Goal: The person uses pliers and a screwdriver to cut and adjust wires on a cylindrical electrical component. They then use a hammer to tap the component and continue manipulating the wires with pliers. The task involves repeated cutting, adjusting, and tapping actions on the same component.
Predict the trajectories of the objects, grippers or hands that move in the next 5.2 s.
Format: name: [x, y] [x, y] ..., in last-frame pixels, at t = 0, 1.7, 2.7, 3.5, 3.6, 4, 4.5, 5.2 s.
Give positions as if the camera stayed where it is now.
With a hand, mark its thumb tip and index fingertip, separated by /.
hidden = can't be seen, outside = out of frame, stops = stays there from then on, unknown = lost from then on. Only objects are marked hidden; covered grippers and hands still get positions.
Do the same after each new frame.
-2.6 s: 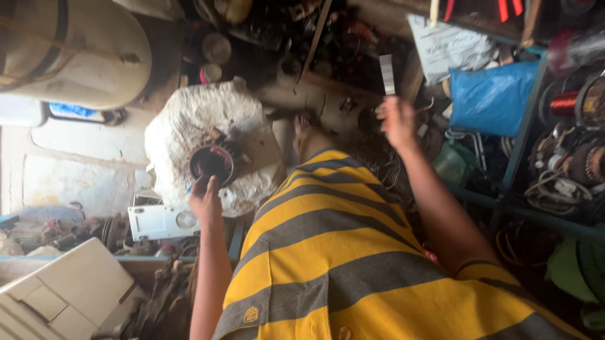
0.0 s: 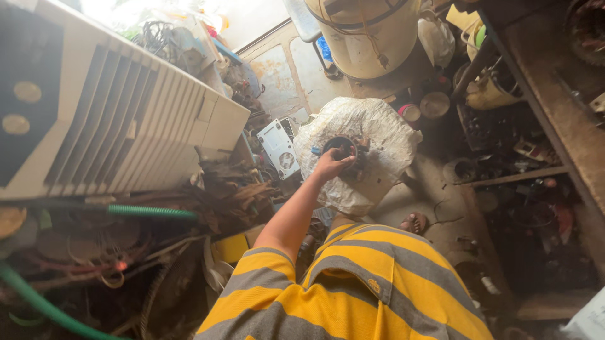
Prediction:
cylindrical finned motor housing: [342, 156] [345, 162] [339, 161] [336, 163] [337, 163] [334, 161] [330, 160] [325, 159]
wooden-handled hammer: hidden hidden [538, 333] [453, 311] [425, 246] [432, 283] [382, 214] [450, 275]
metal chisel: hidden hidden hidden [370, 199] [372, 200] [363, 198] [356, 195] [353, 195]
left hand: [357, 157]/[344, 151] [366, 189]/[372, 174] [364, 187]/[371, 178] [363, 186]/[369, 181] [366, 192]/[365, 183] [360, 191]/[359, 181] [353, 187]/[356, 182] [349, 188]/[354, 179]

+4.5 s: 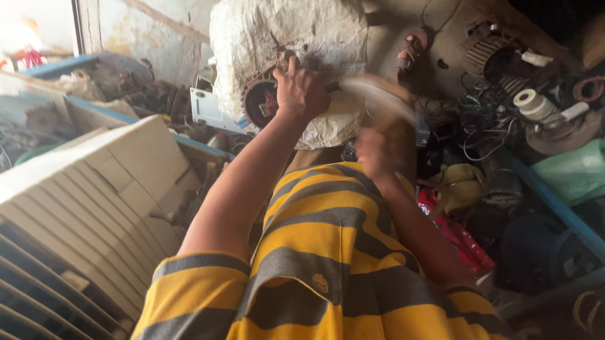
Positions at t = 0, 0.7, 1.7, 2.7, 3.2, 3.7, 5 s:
cylindrical finned motor housing: [269, 98] [264, 100] [262, 98] [262, 98] [262, 98] [256, 87] [285, 80]
wooden-handled hammer: [378, 109] [518, 131] [498, 148] outside hidden hidden hidden
pliers with red and white handles: outside outside outside outside hidden hidden [347, 84]
metal chisel: [330, 84] [327, 86] outside outside hidden hidden hidden
left hand: [321, 97]/[319, 86] [318, 100]/[314, 84] [475, 111]/[488, 76] [314, 106]/[308, 104] [298, 106]/[287, 108] [272, 78]/[255, 85] [326, 101]/[309, 98]
right hand: [369, 130]/[365, 137] [460, 147]/[424, 147] [451, 157]/[467, 126] outside unknown

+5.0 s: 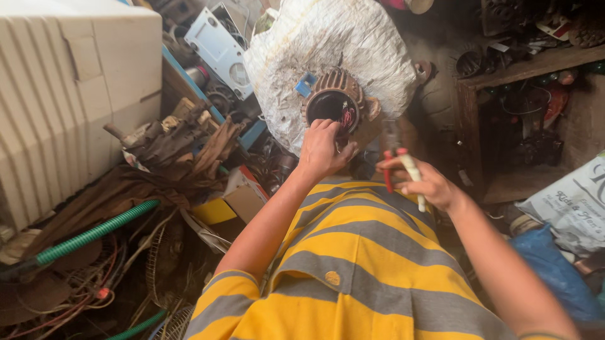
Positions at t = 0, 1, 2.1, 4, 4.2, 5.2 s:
cylindrical finned motor housing: [334, 104] [337, 109] [332, 110] [343, 115] [340, 117] [334, 112]
pliers with red and white handles: [399, 162] [372, 133] [355, 137] [360, 151] [359, 157] [356, 155]
left hand: [353, 142]/[341, 130] [332, 51]/[325, 63] [333, 69]/[324, 70] [346, 73]/[336, 77] [341, 77]/[330, 82] [335, 68]/[325, 70]
right hand: [409, 191]/[386, 167] [386, 163]/[387, 153] [352, 135]/[364, 115] [373, 172]/[380, 163] [371, 174]/[376, 166] [367, 167]/[366, 150]

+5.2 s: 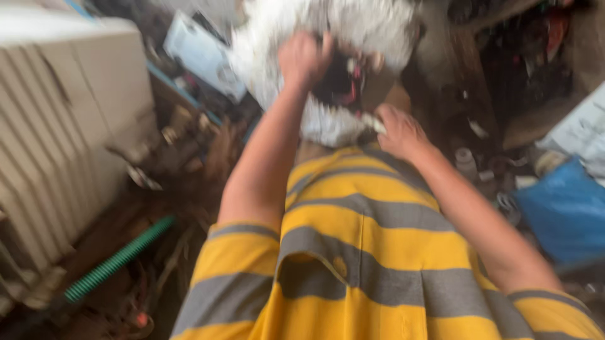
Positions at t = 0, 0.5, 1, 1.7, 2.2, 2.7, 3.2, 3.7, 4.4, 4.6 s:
pliers with red and white handles: [369, 120] [383, 98] [370, 106] [352, 119] [357, 128] [371, 116] [358, 123] [366, 124] [390, 113] [425, 114]
right hand: [383, 129]/[378, 112] [395, 121]/[390, 103] [377, 128]/[390, 120] [374, 129]/[373, 125] [377, 134]/[376, 131] [378, 125]/[382, 118] [371, 132]/[373, 124] [379, 130]/[372, 120] [423, 129]/[402, 110] [451, 137]/[407, 121]

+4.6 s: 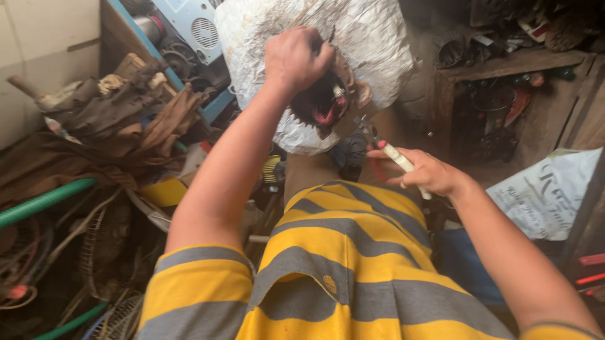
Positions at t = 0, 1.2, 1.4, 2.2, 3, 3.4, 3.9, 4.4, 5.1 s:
cylindrical finned motor housing: [321, 93] [326, 98] [322, 91] [321, 97] [323, 98] [322, 99] [321, 96] [319, 99] [308, 88]
pliers with red and white handles: [386, 154] [362, 132] [350, 122] [356, 150] [350, 142] [352, 139] [351, 136] [352, 160] [334, 103]
left hand: [328, 44]/[316, 48] [333, 45]/[319, 48] [331, 41]/[317, 43] [329, 46]/[316, 49] [324, 50]/[313, 55] [326, 48]/[313, 52] [326, 47]/[313, 51] [324, 44]/[313, 46] [299, 50]/[290, 88]
right hand: [402, 184]/[368, 154] [368, 160]/[358, 148] [357, 147]/[356, 130] [364, 179]/[339, 148] [364, 167]/[353, 154] [369, 165]/[354, 154] [366, 165]/[353, 158] [366, 184]/[352, 168] [331, 124]/[347, 105]

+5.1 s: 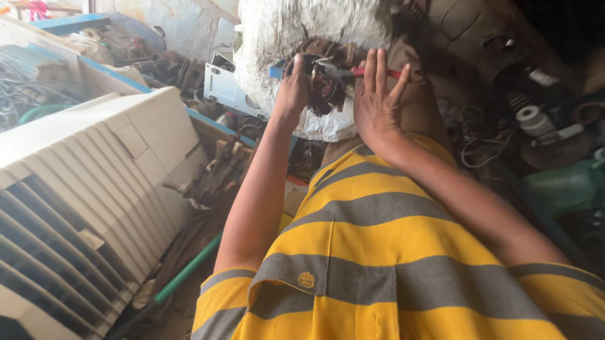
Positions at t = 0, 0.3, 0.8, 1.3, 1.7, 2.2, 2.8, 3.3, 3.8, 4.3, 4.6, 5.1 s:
pliers with red and white handles: [355, 74] [346, 81] [353, 94] [407, 44] [430, 48] hidden hidden hidden hidden hidden hidden hidden
bundle of copper wire: [323, 83] [322, 78] [316, 82] [322, 68] [335, 58] [359, 78] [356, 72] [370, 80] [384, 103] [332, 48] [358, 51] [360, 53]
left hand: [299, 54]/[313, 87] [319, 59]/[325, 81] [313, 100]/[325, 109] [300, 78]/[329, 80] [345, 77]/[346, 65] [349, 113]/[356, 100] [347, 100]/[350, 91] [368, 104]/[359, 95] [375, 116]/[365, 108] [327, 79]/[344, 88] [356, 77]/[363, 76] [353, 81]/[356, 79]
right hand: [365, 93]/[368, 67] [354, 93]/[356, 87] [365, 97]/[361, 73] [400, 79]/[387, 45] [419, 81]/[413, 70] unknown

